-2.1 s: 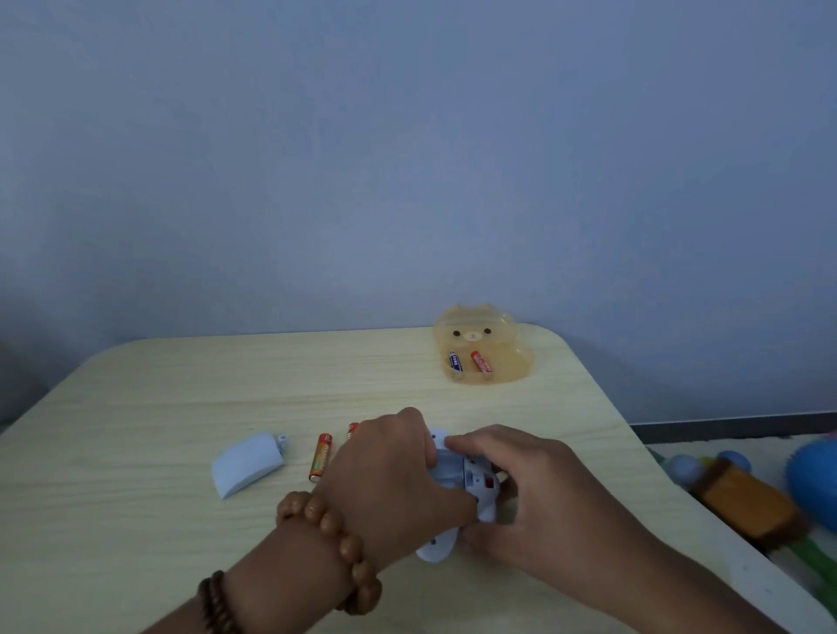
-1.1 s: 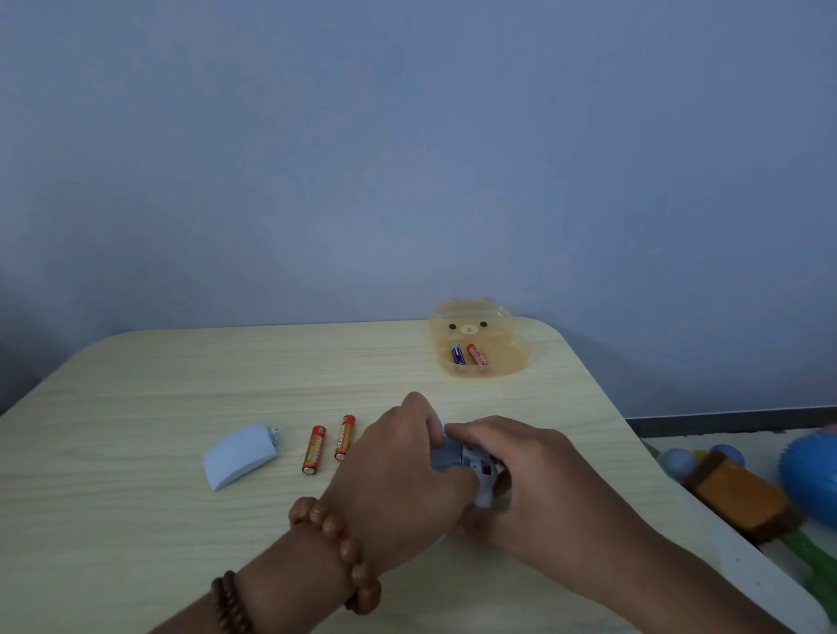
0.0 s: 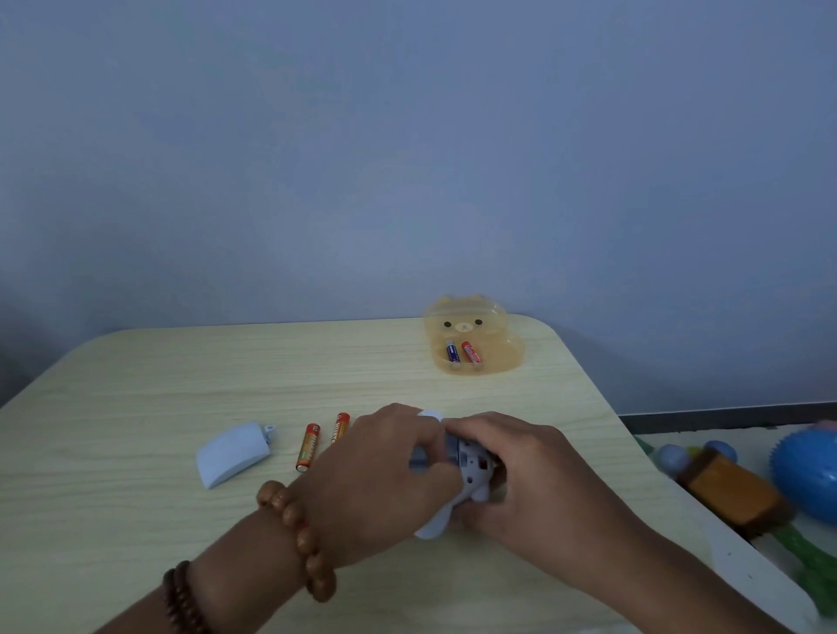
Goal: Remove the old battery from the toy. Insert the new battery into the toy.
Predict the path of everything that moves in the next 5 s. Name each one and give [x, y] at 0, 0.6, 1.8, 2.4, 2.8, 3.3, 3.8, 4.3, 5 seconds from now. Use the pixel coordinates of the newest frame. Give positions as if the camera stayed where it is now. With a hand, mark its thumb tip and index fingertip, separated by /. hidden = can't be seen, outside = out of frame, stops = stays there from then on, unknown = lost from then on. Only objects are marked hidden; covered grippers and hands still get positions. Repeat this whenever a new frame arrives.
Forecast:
white plastic toy: [455, 471] [445, 474] [438, 465] [438, 468] [441, 469] [439, 459] [436, 460] [435, 463] [441, 468]
red battery: hidden [434, 424] [458, 342] [461, 352] stops
orange and gold battery: [307, 447] [307, 447] [307, 447] [307, 447] [307, 447] [309, 438] [363, 398] [427, 390] [434, 414]
left hand: [454, 464]/[443, 473] [452, 431]/[445, 441] [471, 535]/[449, 398] [470, 535]/[453, 403] [466, 550]/[454, 397] [335, 425]/[338, 402] [366, 414]/[386, 379] [426, 397]/[453, 370] [442, 433]/[463, 423]
right hand: [452, 507]/[431, 436] [430, 526]/[440, 378] [459, 367]/[452, 336] [460, 504]/[435, 389] [454, 510]/[434, 423] [454, 512]/[445, 419] [453, 511]/[443, 417] [450, 512]/[440, 416] [449, 509]/[437, 429]

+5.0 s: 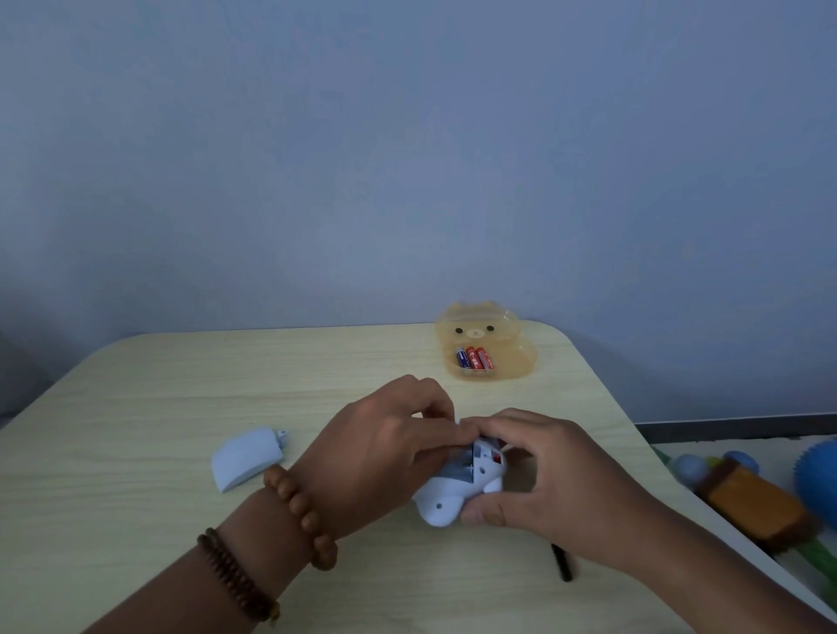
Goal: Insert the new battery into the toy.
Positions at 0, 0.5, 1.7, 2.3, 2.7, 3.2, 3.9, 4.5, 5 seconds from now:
white plastic toy: [454, 476] [453, 473] [456, 463] [454, 458] [451, 460] [460, 460] [459, 461] [449, 463] [454, 457]
orange and gold battery: [447, 420] [451, 436] [453, 442] [452, 437] [451, 436] [461, 434] [462, 438] [451, 438] [455, 435]
orange and gold battery: hidden hidden hidden [345, 433] [353, 407] [449, 449] [459, 455] [447, 455] [449, 451]
left hand: [454, 440]/[476, 430] [458, 443]/[471, 426] [460, 478]/[470, 413] [363, 449]/[372, 421] [350, 415]/[363, 395] [452, 444]/[450, 438] [443, 460]/[441, 459] [432, 434]/[427, 413] [438, 418]/[428, 406]
right hand: [461, 517]/[449, 435] [461, 520]/[449, 438] [473, 513]/[458, 430] [474, 513]/[464, 426] [469, 510]/[462, 419] [466, 501]/[465, 405] [466, 505]/[462, 407] [465, 507]/[457, 415] [471, 502]/[463, 411]

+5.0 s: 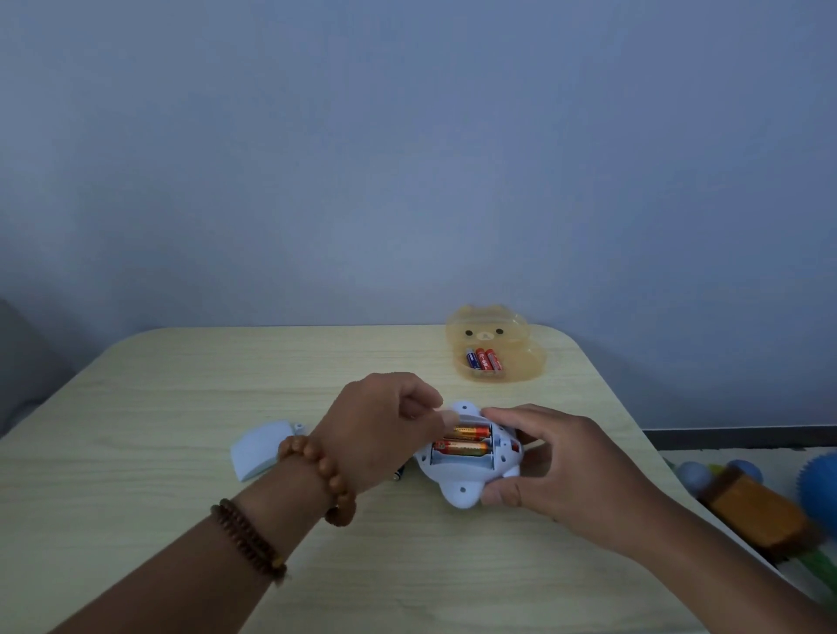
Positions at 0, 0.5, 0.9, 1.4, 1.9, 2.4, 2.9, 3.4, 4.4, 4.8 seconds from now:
dark blue battery: [399, 471] [390, 449] [432, 394] [475, 425] [481, 419] [466, 452] [462, 459] [459, 459] [475, 460] [476, 466]
left hand: [451, 415]/[441, 404] [387, 458]/[407, 450] [415, 418]/[428, 381] [464, 442]/[473, 392] [472, 481]/[455, 375] [486, 507]/[471, 409] [487, 505]/[477, 412] [489, 495]/[470, 411] [505, 475]/[479, 406] [457, 439]/[456, 406]
right hand: [482, 497]/[475, 410] [485, 499]/[477, 411] [479, 496]/[475, 411] [480, 469]/[477, 392] [494, 434]/[485, 412] [470, 467]/[466, 452] [542, 489]/[515, 490] [492, 428]/[473, 425] [478, 443]/[472, 434] [476, 442]/[472, 435]

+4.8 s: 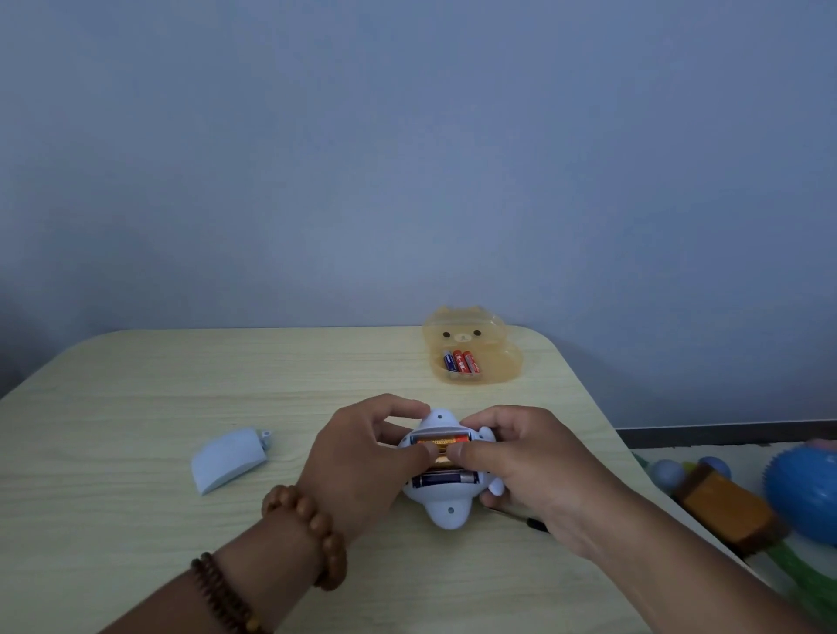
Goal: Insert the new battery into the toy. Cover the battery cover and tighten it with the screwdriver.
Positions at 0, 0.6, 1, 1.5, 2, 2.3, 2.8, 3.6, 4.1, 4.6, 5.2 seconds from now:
white battery cover: [229, 459] [229, 459] [229, 459] [229, 459] [226, 443] [346, 397] [443, 448] [447, 455] [450, 459] [445, 461] [444, 462]
left hand: [432, 445]/[430, 411] [436, 447]/[439, 429] [435, 446]/[438, 431] [434, 424]/[424, 413] [242, 467]/[235, 412] [352, 429]/[355, 368] [458, 477]/[462, 406] [454, 490]/[450, 421] [461, 493]/[462, 422] [446, 495]/[454, 428] [453, 488]/[458, 424]
right hand: [451, 448]/[446, 440] [459, 454]/[451, 458] [456, 479]/[452, 465] [453, 526]/[451, 432] [453, 514]/[454, 427] [459, 513]/[458, 433] [464, 511]/[458, 442] [467, 506]/[455, 439] [467, 515]/[455, 440] [468, 443]/[453, 441] [480, 436]/[460, 436]

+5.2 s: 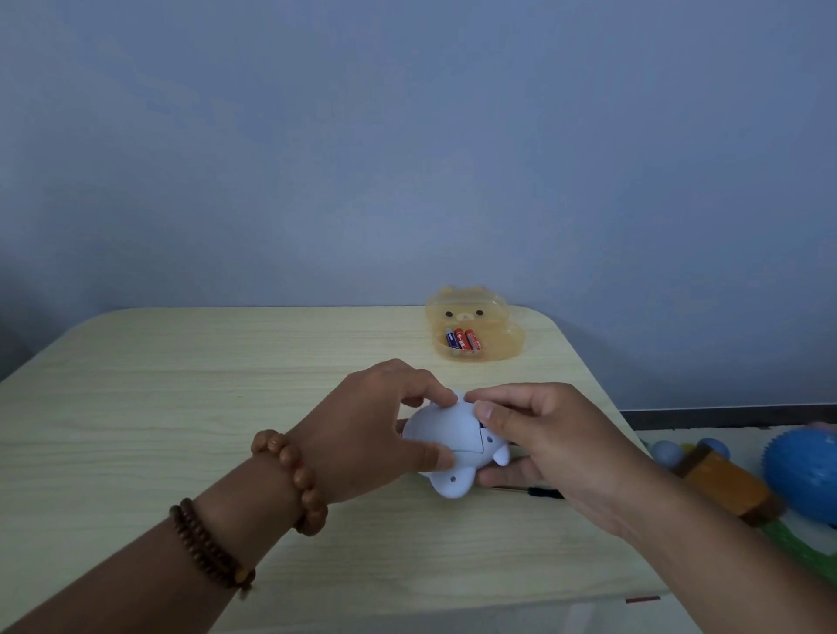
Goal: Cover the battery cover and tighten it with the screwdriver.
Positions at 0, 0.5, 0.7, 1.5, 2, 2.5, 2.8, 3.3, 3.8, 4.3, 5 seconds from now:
black-handled screwdriver: [534, 492] [534, 492] [531, 489] [516, 401] [509, 392] [501, 383] [500, 397] [508, 386] [499, 398] [507, 402] [517, 398]
left hand: [454, 455]/[459, 395] [469, 460]/[465, 400] [469, 462]/[466, 400] [472, 461]/[467, 399] [476, 466]/[475, 399] stops
right hand: [480, 406]/[461, 406] [513, 436]/[517, 423] [524, 500]/[544, 492] [513, 387]/[521, 409] [502, 373]/[494, 382] [475, 374]/[469, 357] [496, 377]/[458, 334] [485, 384]/[469, 303] [487, 372]/[456, 335] [490, 381]/[456, 339] [507, 389]/[469, 375]

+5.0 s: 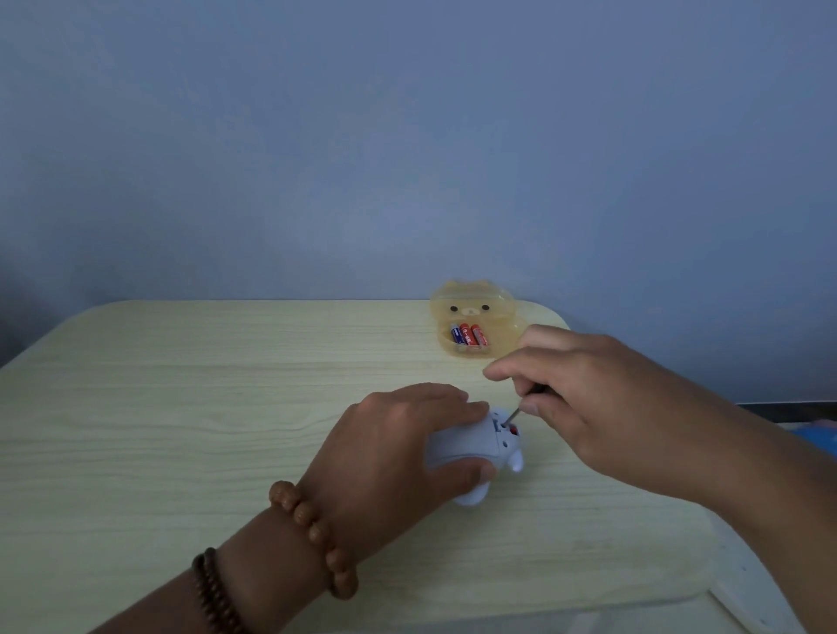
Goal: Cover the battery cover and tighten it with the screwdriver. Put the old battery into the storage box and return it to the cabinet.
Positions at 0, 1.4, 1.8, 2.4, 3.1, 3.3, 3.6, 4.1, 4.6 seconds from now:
white plastic toy: [472, 452] [433, 418] [386, 322] [365, 306] stops
white battery cover: [463, 441] [431, 409] [384, 315] [362, 298] stops
red battery: [467, 335] [467, 335] hidden hidden [466, 340] [461, 343] [459, 368] [417, 413] [413, 422]
black-handled screwdriver: [531, 397] hidden hidden hidden [569, 429] [569, 429] [569, 429] [569, 429] hidden
translucent yellow bear storage box: [476, 320] [476, 320] hidden hidden [479, 325] [480, 326] [481, 347] [453, 409] [448, 423]
blue and silver battery: [456, 335] [456, 335] hidden hidden [455, 339] [453, 343] [448, 366] [405, 413] [402, 422]
pinkish-red battery: [479, 336] [479, 336] hidden hidden [479, 339] [474, 341] [474, 367] [429, 412] [425, 421]
left hand: [491, 465]/[487, 398] [446, 475]/[428, 352] [381, 365]/[376, 293] [360, 333]/[356, 287] [462, 361]/[465, 329] [454, 348]/[453, 336] [447, 377]/[441, 369] [414, 437]/[401, 340] [436, 444]/[422, 378]
right hand: [520, 389]/[480, 373] [454, 464]/[449, 393] [405, 354]/[404, 306] [372, 326]/[383, 294] [509, 302]/[518, 292] [516, 299]/[511, 314] [530, 286]/[516, 318] [496, 415]/[486, 376] [482, 453]/[462, 387]

